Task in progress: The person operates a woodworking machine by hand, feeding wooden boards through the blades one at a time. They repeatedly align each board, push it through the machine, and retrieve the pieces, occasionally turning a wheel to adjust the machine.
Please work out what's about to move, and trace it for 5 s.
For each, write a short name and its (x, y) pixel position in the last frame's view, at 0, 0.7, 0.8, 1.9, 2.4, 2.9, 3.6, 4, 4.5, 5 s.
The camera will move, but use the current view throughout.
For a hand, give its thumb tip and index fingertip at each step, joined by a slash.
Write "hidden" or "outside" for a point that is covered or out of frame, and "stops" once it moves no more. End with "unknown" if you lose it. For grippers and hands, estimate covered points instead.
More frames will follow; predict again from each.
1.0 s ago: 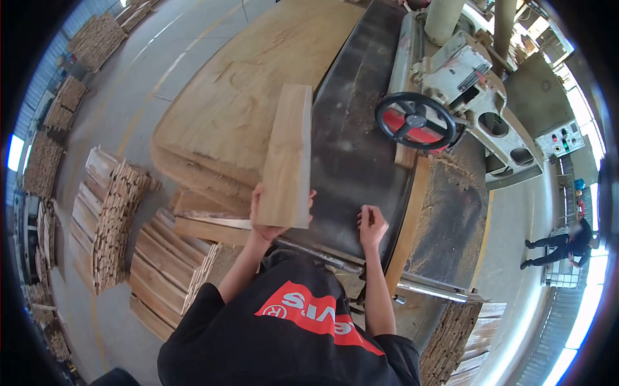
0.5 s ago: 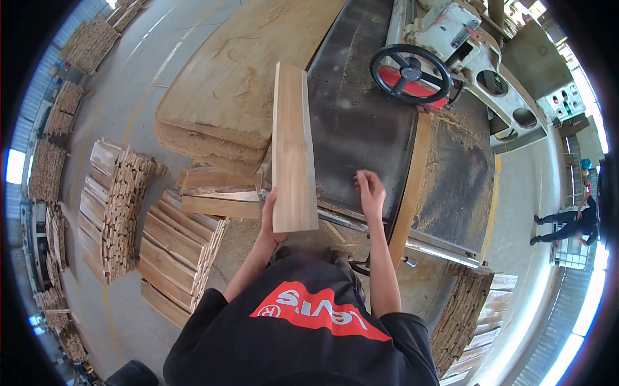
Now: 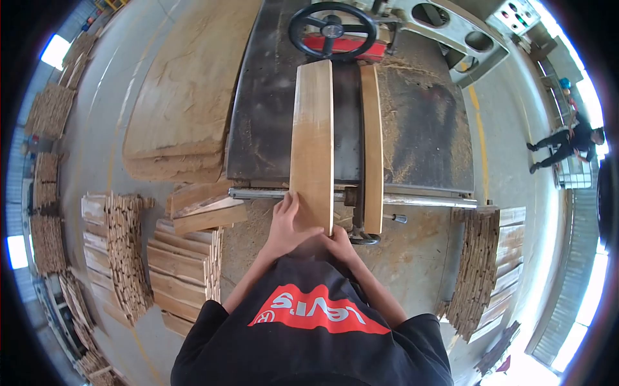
wide wooden board: (313, 145) (343, 124) (342, 115) (327, 68) (324, 57) hidden hidden hidden hidden hidden
narrow wooden board: hidden hidden hidden (236, 52) (251, 95) (321, 133) (357, 148) (357, 124) (353, 96) (349, 82)
left hand: (320, 230)/(296, 190) (319, 198)/(323, 162) (319, 187)/(324, 151) (238, 71)/(225, 59) (250, 114)/(271, 108) (318, 175)/(317, 167) (350, 196)/(344, 163) (352, 161)/(343, 131) (353, 117)/(341, 92) (295, 131)/(294, 119)
right hand: (314, 233)/(313, 230) (343, 193)/(332, 203) (345, 179)/(334, 189) (348, 92)/(338, 100) (272, 187)/(272, 142) (322, 229)/(324, 229) (339, 212)/(331, 210) (343, 177)/(325, 188) (343, 135)/(329, 140) (344, 98)/(330, 101)

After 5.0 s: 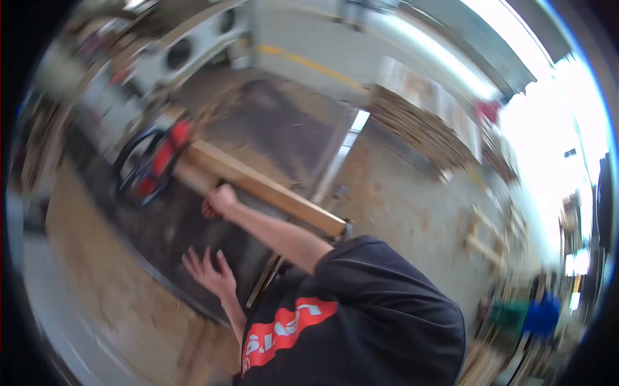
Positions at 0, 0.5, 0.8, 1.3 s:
narrow wooden board: (196, 177) (178, 175) hidden hidden
left hand: (217, 253)/(206, 248) (205, 263)/(191, 262) stops
right hand: (208, 189)/(205, 203) (203, 218)/(210, 221) stops

